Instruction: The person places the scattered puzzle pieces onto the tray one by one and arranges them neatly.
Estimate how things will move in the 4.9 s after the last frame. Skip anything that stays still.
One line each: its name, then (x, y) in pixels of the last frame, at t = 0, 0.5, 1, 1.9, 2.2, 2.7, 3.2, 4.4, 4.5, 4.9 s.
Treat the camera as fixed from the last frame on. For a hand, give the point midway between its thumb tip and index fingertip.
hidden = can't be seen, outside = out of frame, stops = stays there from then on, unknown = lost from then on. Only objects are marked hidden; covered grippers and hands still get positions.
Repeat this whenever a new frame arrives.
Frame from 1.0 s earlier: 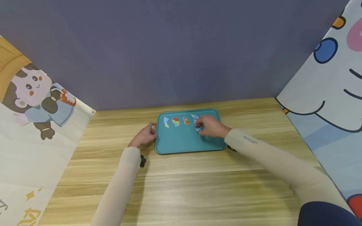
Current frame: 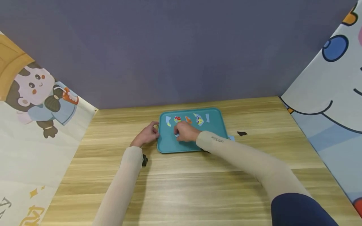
light blue triangular puzzle piece: (232, 138) (232, 138) (232, 138) (232, 138) (232, 139) (233, 138) (235, 136) (202, 127) (198, 127) (190, 133)
right hand: (177, 137) (176, 137) (188, 129) (229, 130) (233, 139) (234, 139) (236, 138) (203, 129) (200, 130) (191, 135)

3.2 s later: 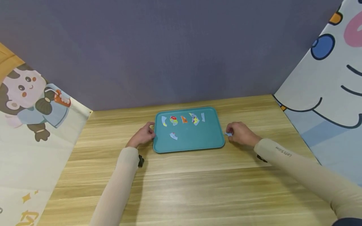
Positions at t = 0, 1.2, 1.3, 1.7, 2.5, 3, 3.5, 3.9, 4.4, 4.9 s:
light blue triangular puzzle piece: (230, 134) (197, 126) (193, 127) (185, 133) (187, 136) stops
dark brown puzzle piece: (237, 132) (237, 132) (237, 132) (237, 132) (237, 132) (237, 132) (237, 132) (237, 132) (235, 130) (228, 126)
right hand: (231, 136) (198, 128) (195, 129) (186, 135) (189, 132) (199, 126) (218, 121) (233, 125) (238, 131) (228, 128)

